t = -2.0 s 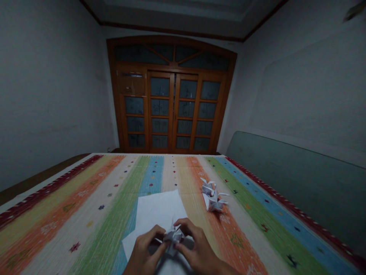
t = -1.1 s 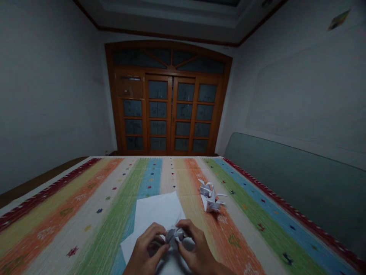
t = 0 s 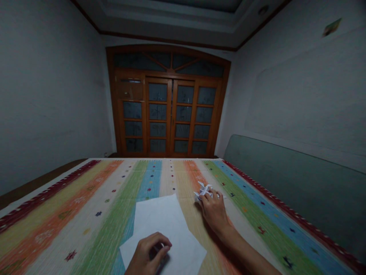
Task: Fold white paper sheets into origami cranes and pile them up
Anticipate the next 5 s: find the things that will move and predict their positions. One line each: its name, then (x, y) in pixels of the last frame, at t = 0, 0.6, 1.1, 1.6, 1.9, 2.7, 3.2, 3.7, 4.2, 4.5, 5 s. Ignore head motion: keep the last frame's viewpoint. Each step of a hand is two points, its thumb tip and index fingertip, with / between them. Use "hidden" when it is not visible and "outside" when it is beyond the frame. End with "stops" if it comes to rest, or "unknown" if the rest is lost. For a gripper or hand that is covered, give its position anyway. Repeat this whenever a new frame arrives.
white paper sheet: (168, 247) (168, 247) (168, 247) (166, 251) (166, 249) (169, 235) (167, 234) (165, 238) (165, 225) (164, 220) (162, 223)
left hand: (169, 246)/(170, 252) (170, 246)/(171, 252) (169, 242)/(169, 249) (170, 267)/(176, 258) outside/(176, 244) outside/(169, 239) (155, 270)/(163, 234) (147, 271)/(159, 234) (138, 231)/(153, 220) (149, 229)/(147, 203) (143, 234)/(150, 223)
right hand: (203, 199)/(199, 198) (204, 205)/(195, 193) (186, 229)/(180, 223) (186, 235)/(180, 220) (186, 230)/(180, 224) (193, 227)/(183, 227) (190, 229)/(181, 228) (193, 241)/(180, 242) (185, 224)/(182, 221) (183, 224)/(184, 202) (188, 225)/(181, 224)

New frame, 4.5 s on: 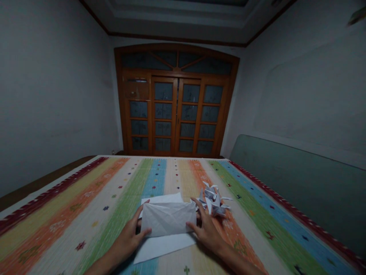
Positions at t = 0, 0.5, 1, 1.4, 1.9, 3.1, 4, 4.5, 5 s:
white paper sheet: (169, 218) (167, 221) (167, 220) (168, 220) (167, 221) (166, 226) (168, 229) (169, 230) (173, 226)
left hand: (154, 226)/(152, 201) (148, 231)/(155, 220) (160, 247)/(171, 226) (161, 249)/(172, 224) (153, 242)/(159, 213) (151, 230)/(159, 219) (160, 247)/(170, 221) (157, 236)/(165, 226) (157, 227)/(165, 224)
right hand: (188, 223)/(188, 201) (192, 224)/(185, 223) (180, 249)/(171, 223) (176, 253)/(171, 224) (179, 241)/(179, 216) (182, 254)/(172, 240) (178, 260)/(170, 232) (181, 247)/(175, 227) (192, 232)/(183, 223)

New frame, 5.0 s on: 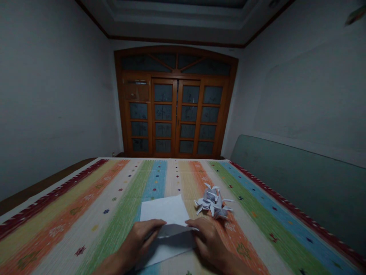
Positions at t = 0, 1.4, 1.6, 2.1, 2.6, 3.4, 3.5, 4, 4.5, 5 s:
white paper sheet: (174, 229) (171, 242) (171, 243) (171, 241) (170, 241) (170, 240) (170, 239) (173, 241) (173, 241) (178, 243)
left hand: (158, 230)/(166, 227) (168, 258)/(173, 223) (167, 258)/(176, 226) (168, 258)/(175, 226) (165, 254)/(171, 221) (165, 253)/(168, 222) (164, 250)/(169, 223) (164, 244)/(172, 239) (160, 243)/(175, 226) (159, 263)/(175, 224)
right hand: (194, 235)/(185, 226) outside/(172, 232) outside/(172, 234) outside/(166, 248) (177, 270)/(172, 232) (180, 256)/(175, 230) (179, 255)/(175, 230) (177, 263)/(175, 232) (188, 245)/(176, 233) (189, 234)/(181, 227)

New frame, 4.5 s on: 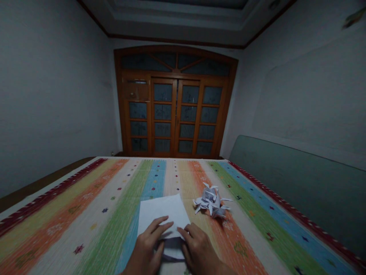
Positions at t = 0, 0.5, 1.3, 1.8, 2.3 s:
white paper sheet: (172, 240) (176, 242) (171, 250) stops
left hand: (159, 241)/(174, 225) (157, 262)/(173, 223) (157, 256)/(174, 230) outside/(171, 229) (163, 265)/(172, 231)
right hand: (186, 244)/(175, 232) (187, 233)/(180, 226) (187, 255)/(171, 233) (179, 274)/(172, 233) (179, 269)/(172, 233)

